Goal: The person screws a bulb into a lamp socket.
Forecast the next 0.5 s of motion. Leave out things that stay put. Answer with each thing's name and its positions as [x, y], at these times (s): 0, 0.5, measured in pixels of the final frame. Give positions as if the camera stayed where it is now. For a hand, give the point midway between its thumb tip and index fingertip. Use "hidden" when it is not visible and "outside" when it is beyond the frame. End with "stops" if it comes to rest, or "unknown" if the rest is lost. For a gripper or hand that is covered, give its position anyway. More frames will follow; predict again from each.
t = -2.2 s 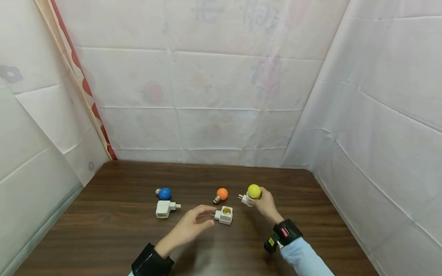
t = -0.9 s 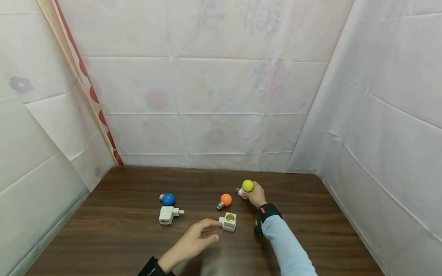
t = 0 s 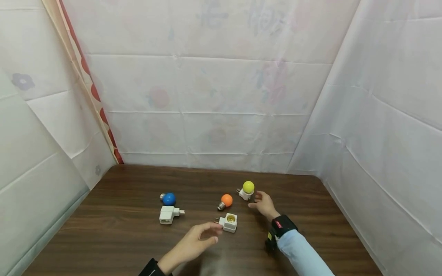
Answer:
right hand: [247, 199] [234, 213]

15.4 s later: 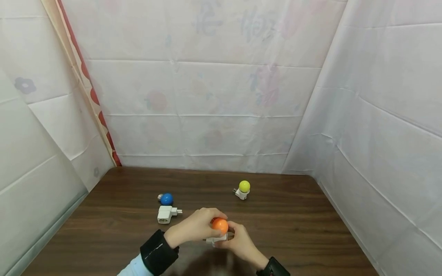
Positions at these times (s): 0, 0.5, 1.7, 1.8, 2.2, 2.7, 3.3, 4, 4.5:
left hand: [219, 229] [219, 228] [221, 229] [220, 230] [220, 231] [221, 224] [221, 219] [221, 221] [220, 222]

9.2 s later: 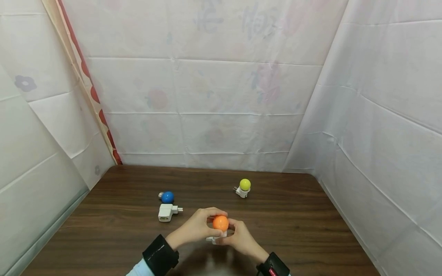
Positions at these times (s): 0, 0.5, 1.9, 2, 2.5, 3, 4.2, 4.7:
white plug-in lamp socket: [218, 237] [222, 229] [222, 226] [222, 226] [221, 228] [219, 230] [223, 225] [240, 208]
orange bulb: [220, 223] [224, 217] [221, 214] [221, 214] [221, 217] [220, 218] [226, 213] [242, 197]
left hand: [220, 226] [221, 218] [218, 214] [218, 215] [218, 219] [218, 219] [212, 215] [203, 231]
right hand: [210, 234] [213, 228] [214, 224] [213, 224] [212, 228] [212, 229] [219, 222] [236, 206]

